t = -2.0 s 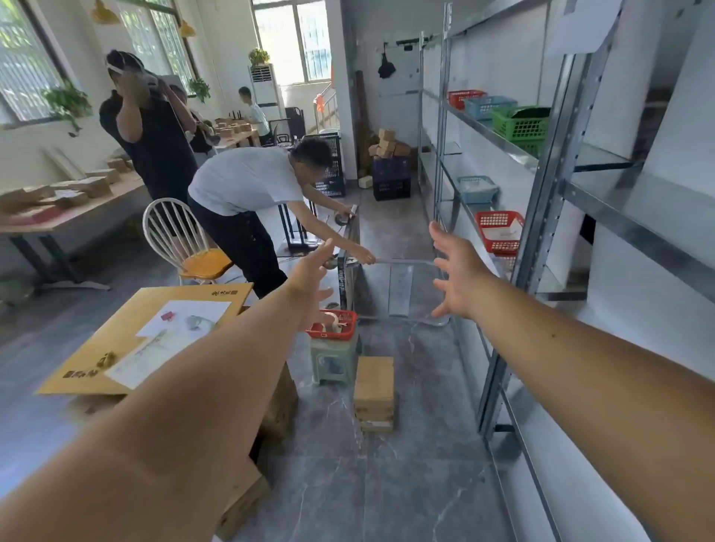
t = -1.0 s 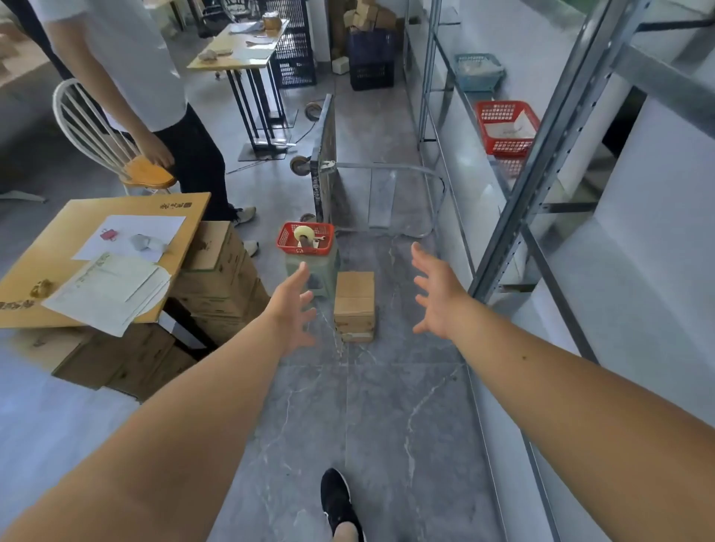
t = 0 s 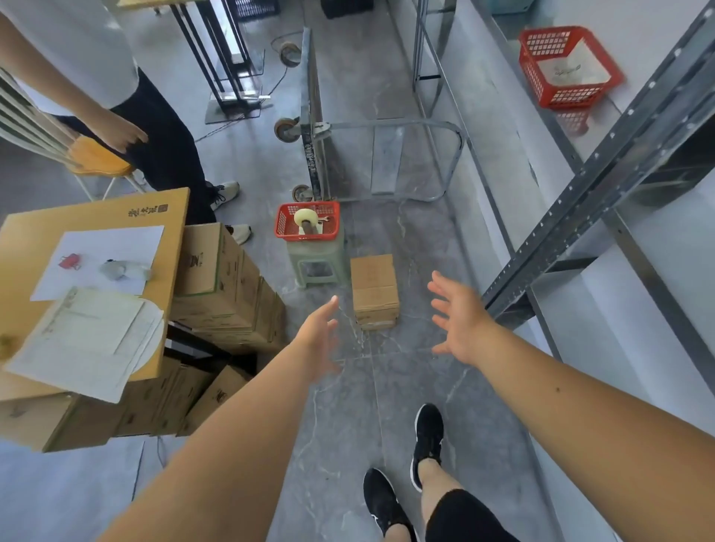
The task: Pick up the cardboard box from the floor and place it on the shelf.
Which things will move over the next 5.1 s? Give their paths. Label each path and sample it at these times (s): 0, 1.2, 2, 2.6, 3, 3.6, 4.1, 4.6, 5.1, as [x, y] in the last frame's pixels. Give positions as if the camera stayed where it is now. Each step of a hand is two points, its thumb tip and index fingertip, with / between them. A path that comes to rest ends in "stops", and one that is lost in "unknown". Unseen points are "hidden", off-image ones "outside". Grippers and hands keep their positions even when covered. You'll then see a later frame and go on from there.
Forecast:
cardboard box with handwritten note: [374, 287] [374, 287] [374, 287] [374, 287] [375, 287] [375, 287] [377, 274] [386, 242] [399, 187]
left hand: [339, 296]/[332, 306] [356, 251]/[355, 267] [351, 269]/[350, 281] [354, 276]/[350, 285] [354, 275]/[356, 284] [354, 273]/[356, 285] [354, 258]/[360, 269] [358, 224]/[361, 238] [371, 158]/[368, 178]
right hand: [431, 276]/[428, 286] [433, 236]/[430, 252] [398, 264]/[401, 276] [393, 272]/[399, 279] [390, 272]/[397, 278] [385, 275]/[389, 279] [387, 260]/[392, 266] [398, 224]/[408, 230] [415, 167]/[419, 170]

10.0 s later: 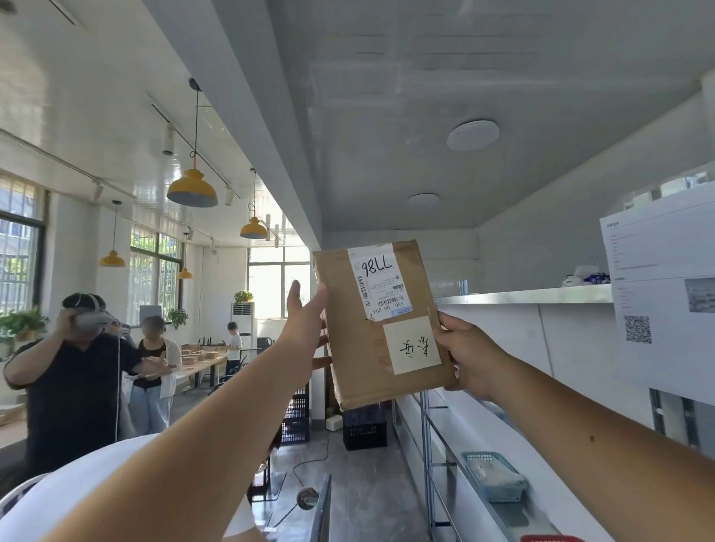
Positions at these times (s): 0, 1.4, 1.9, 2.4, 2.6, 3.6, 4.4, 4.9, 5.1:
cardboard box with handwritten note: [382, 324] [382, 289] [362, 269] [387, 253] [385, 263] [380, 276] [387, 264] [414, 289] [424, 307]
left hand: [328, 281]/[301, 283] [306, 297]/[332, 292] [306, 313]/[329, 298] [333, 326]/[285, 266] [339, 337]/[301, 252] [311, 297]/[331, 296] [319, 257]/[345, 270] [348, 277]/[367, 288] [357, 296]/[391, 307]
right hand: [426, 323]/[416, 312] [423, 285]/[474, 263] [400, 291]/[415, 294] [424, 251]/[440, 251] [418, 255]/[437, 253] [410, 256]/[403, 255] [444, 245]/[419, 259] [469, 268]/[448, 280] [476, 285]/[456, 297]

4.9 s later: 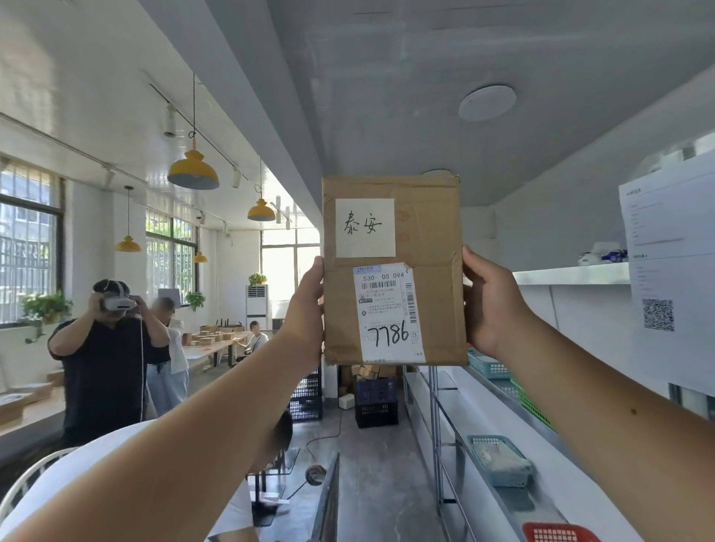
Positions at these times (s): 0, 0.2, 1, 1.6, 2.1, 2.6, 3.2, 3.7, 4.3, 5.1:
cardboard box with handwritten note: [393, 270] [405, 291] [556, 374] outside hidden hidden hidden hidden hidden hidden
left hand: [318, 258]/[344, 271] [330, 279]/[370, 291] [453, 339]/[495, 362] [667, 404]/outside unknown
right hand: [454, 246]/[432, 260] [464, 266]/[443, 279] [647, 346]/[617, 362] unknown

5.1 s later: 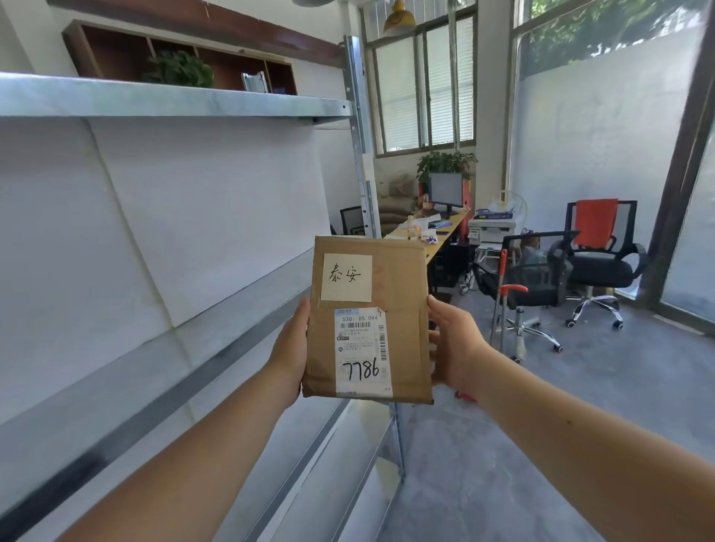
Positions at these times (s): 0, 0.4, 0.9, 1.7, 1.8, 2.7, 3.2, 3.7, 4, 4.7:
cardboard box with handwritten note: [369, 318] [381, 333] [390, 348] [362, 366] [360, 373] [328, 364] [320, 358] [319, 359] [319, 359] [335, 348]
left hand: [304, 298]/[340, 311] [331, 310]/[356, 329] [360, 327]/[364, 350] [341, 354]/[330, 346] [340, 358]/[330, 351] [315, 351]/[312, 352] [337, 349]/[307, 346] [338, 350]/[305, 346] [336, 350]/[307, 346] [305, 354]/[279, 357]
right hand: [424, 299]/[407, 318] [428, 316]/[416, 335] [429, 334]/[423, 350] [385, 353]/[388, 370] [381, 361]/[385, 376] [338, 367]/[341, 371] [333, 364]/[342, 363] [341, 359]/[349, 362] [342, 351]/[346, 349] [321, 350]/[320, 352]

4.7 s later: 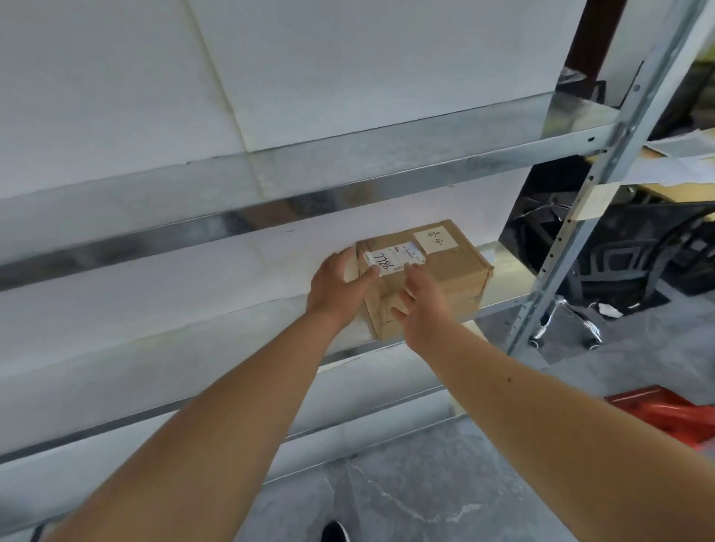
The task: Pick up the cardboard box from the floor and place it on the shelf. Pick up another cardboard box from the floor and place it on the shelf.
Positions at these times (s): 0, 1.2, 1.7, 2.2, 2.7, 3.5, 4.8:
left hand: [375, 263]/[352, 245] outside unknown
right hand: [399, 268]/[408, 267] outside outside outside outside outside outside

